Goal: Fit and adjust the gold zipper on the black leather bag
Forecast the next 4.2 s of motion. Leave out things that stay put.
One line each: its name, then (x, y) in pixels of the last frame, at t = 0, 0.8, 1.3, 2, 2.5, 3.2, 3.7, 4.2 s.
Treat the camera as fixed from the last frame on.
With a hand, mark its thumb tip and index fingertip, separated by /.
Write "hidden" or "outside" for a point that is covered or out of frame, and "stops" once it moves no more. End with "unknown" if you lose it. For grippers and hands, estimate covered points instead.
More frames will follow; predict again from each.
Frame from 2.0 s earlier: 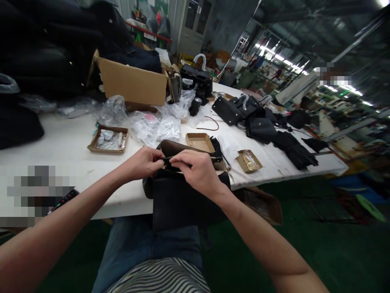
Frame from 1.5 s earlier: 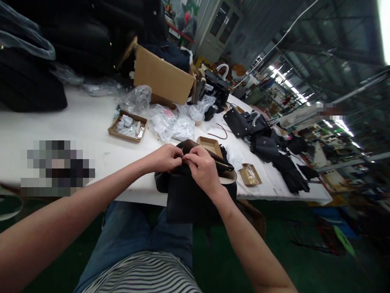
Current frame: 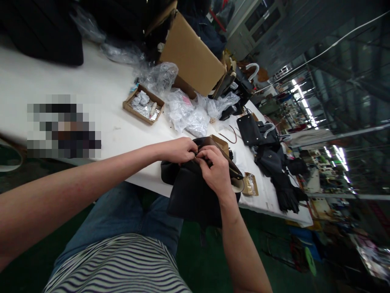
black leather bag with gold zipper: (199, 184) (200, 186) (206, 189) (214, 197) (212, 195) (213, 192) (214, 193) (216, 190)
left hand: (192, 159)/(191, 161) (194, 159)/(195, 164) (202, 158)/(200, 159) (210, 195)/(205, 158) (203, 193)/(199, 155) (200, 181)/(192, 152) (195, 177)/(192, 156) (200, 179)/(194, 156)
right hand: (201, 158)/(198, 159) (199, 160)/(199, 155) (202, 159)/(206, 157) (203, 167)/(199, 166) (198, 167)/(193, 165) (201, 165)/(196, 162) (199, 164)/(194, 160) (204, 167)/(200, 163)

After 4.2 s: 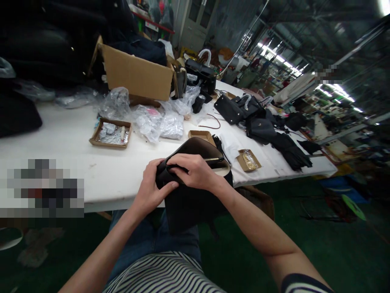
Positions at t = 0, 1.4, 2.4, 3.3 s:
black leather bag with gold zipper: (194, 186) (190, 183) (197, 187) (189, 170)
left hand: (177, 181)/(166, 162) (172, 172)/(162, 161) (165, 174)/(164, 158) (175, 161)/(170, 155)
right hand: (173, 169)/(167, 167) (172, 165)/(167, 158) (216, 159)/(214, 157) (233, 159)/(226, 150)

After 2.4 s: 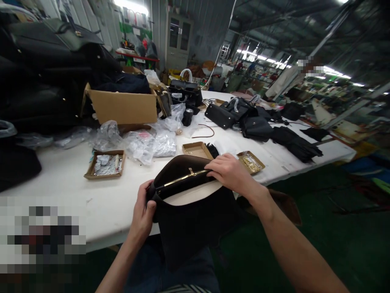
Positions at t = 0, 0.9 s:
black leather bag with gold zipper: (190, 208) (178, 190)
left hand: (152, 201)/(153, 182) (162, 184)/(160, 177)
right hand: (207, 173)/(204, 170) (222, 170)/(215, 161)

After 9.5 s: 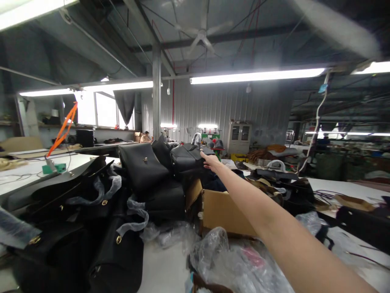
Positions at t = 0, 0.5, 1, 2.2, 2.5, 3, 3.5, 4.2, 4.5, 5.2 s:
right hand: (200, 153)/(202, 156) (197, 138)/(198, 140) unknown

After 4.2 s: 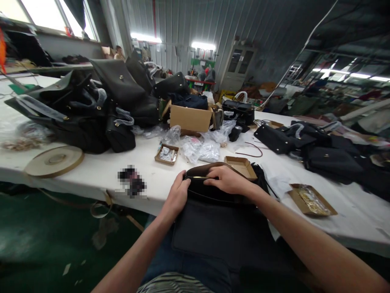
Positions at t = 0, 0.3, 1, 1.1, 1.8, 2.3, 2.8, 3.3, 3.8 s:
black leather bag with gold zipper: (219, 216) (217, 219) (214, 202) (212, 202) (192, 203) (193, 201) (197, 201) (198, 206) (201, 206)
left hand: (190, 178)/(191, 172) (186, 180)/(186, 173) (189, 177)/(188, 172) (189, 178)/(188, 172) (181, 176)/(182, 170) (182, 177)/(182, 170) (181, 175)/(186, 165) (183, 176)/(188, 166) (186, 178)/(188, 169)
right hand: (205, 183)/(207, 186) (208, 190)/(209, 197) (207, 190)/(203, 193) (206, 191)/(202, 191) (198, 189)/(194, 185) (198, 190)/(194, 185) (205, 187)/(205, 183) stops

